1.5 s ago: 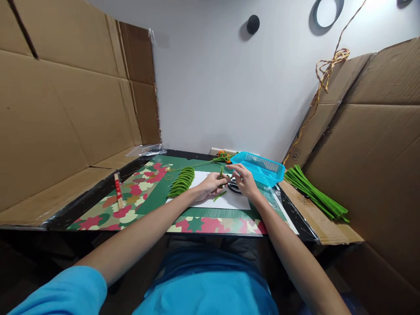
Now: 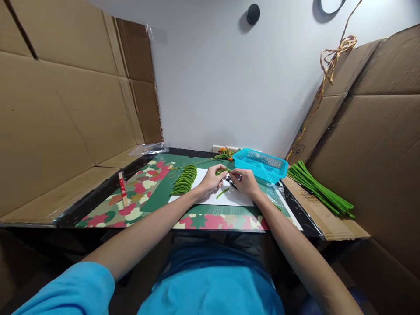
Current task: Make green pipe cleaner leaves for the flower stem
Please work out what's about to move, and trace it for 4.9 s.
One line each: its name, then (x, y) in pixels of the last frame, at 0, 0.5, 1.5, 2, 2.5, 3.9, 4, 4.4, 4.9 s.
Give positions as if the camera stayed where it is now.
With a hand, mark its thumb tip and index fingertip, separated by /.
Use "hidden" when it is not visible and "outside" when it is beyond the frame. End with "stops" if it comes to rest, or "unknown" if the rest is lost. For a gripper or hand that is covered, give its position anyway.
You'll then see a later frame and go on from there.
small bunch of short green pipe cleaners: (222, 171) (224, 173) (220, 171) (220, 172) (226, 171) (224, 170) (229, 171) (228, 189) (225, 208)
left hand: (231, 171)/(228, 172) (234, 174)/(233, 174) (231, 172)/(227, 174) (232, 175)/(228, 177) (232, 173)/(232, 173) (235, 170)/(233, 175) (235, 171)/(231, 177) (231, 188)/(228, 196) (218, 215)/(228, 210)
right hand: (230, 174)/(228, 178) (232, 168)/(233, 183) (232, 174)/(230, 175) (230, 173)/(232, 181) (231, 168)/(236, 177) (234, 168)/(236, 179) (235, 170)/(234, 178) (238, 192)/(231, 192) (228, 209)/(226, 210)

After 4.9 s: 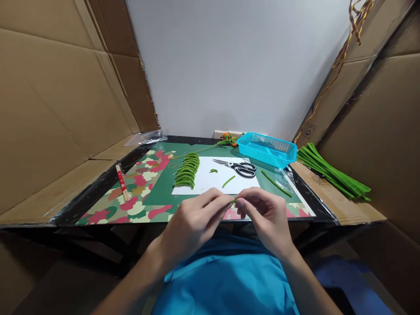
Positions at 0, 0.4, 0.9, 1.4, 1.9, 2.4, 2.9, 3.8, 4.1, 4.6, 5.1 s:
small bunch of short green pipe cleaners: (233, 200) (232, 233) (236, 219) (236, 227) (241, 232) (231, 224) (229, 227) (228, 224) (230, 230) (225, 224) (227, 224)
left hand: (226, 208)/(237, 202) (232, 227)/(232, 240) (232, 224)/(243, 220) (229, 231)/(241, 225) (231, 244)/(246, 231) (243, 227)/(245, 231) (238, 227)/(240, 237) (244, 225)/(241, 229) (246, 234)/(241, 235) (243, 226)/(237, 229) (242, 224)/(241, 224)
right hand: (237, 201)/(235, 203) (244, 236)/(233, 232) (244, 217)/(241, 218) (244, 224)/(242, 226) (247, 234)/(247, 236) (252, 232)/(250, 232) (248, 224)/(245, 229) (250, 219)/(247, 222) (249, 217)/(246, 221) (247, 225)/(245, 228) (249, 228)/(243, 227)

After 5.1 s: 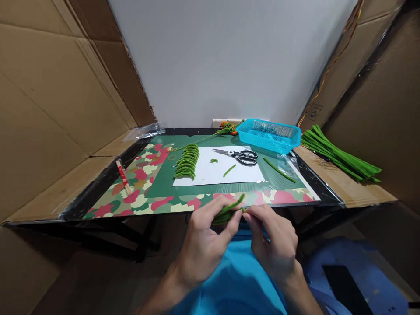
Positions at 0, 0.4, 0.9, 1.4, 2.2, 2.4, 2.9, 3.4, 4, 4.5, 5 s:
left hand: (241, 212)/(241, 212) (241, 211)/(237, 210) (242, 218)/(234, 221) (242, 219)/(237, 219) (243, 219)/(240, 221) (238, 211)/(236, 220) (239, 210)/(235, 212) (240, 217)/(235, 220) (235, 223)/(237, 232) (234, 213)/(236, 211) (234, 221)/(232, 233)
right hand: (249, 215)/(242, 215) (247, 220)/(237, 213) (246, 218)/(238, 219) (244, 210)/(233, 210) (247, 218)/(242, 218) (249, 216)/(242, 216) (247, 215)/(239, 213) (245, 219)/(238, 217) (235, 214)/(244, 228) (242, 214)/(233, 213) (235, 211)/(244, 227)

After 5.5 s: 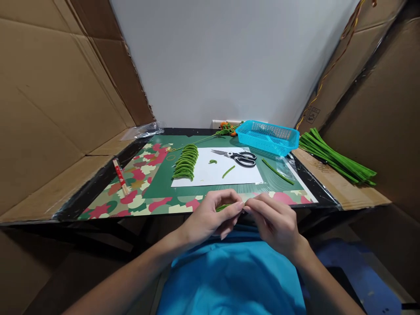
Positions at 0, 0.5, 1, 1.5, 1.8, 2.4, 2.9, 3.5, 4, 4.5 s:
small bunch of short green pipe cleaners: (223, 207) (224, 210) (224, 212) (223, 201) (222, 195) (222, 142) (227, 149) (228, 149) (228, 150) (231, 152)
left hand: (246, 203)/(242, 212) (237, 231)/(236, 239) (241, 216)/(237, 223) (230, 226)/(242, 228) (234, 198)/(233, 199) (232, 144)/(227, 149) (234, 144)/(227, 156) (232, 152)/(231, 156) (231, 148)/(228, 156) (239, 153)/(230, 159)
right hand: (250, 209)/(242, 213) (240, 218)/(248, 235) (248, 212)/(240, 215) (237, 210)/(242, 227) (240, 195)/(237, 202) (231, 141)/(235, 150) (232, 146)/(234, 151) (231, 147)/(240, 155) (235, 144)/(242, 154) (236, 143)/(241, 153)

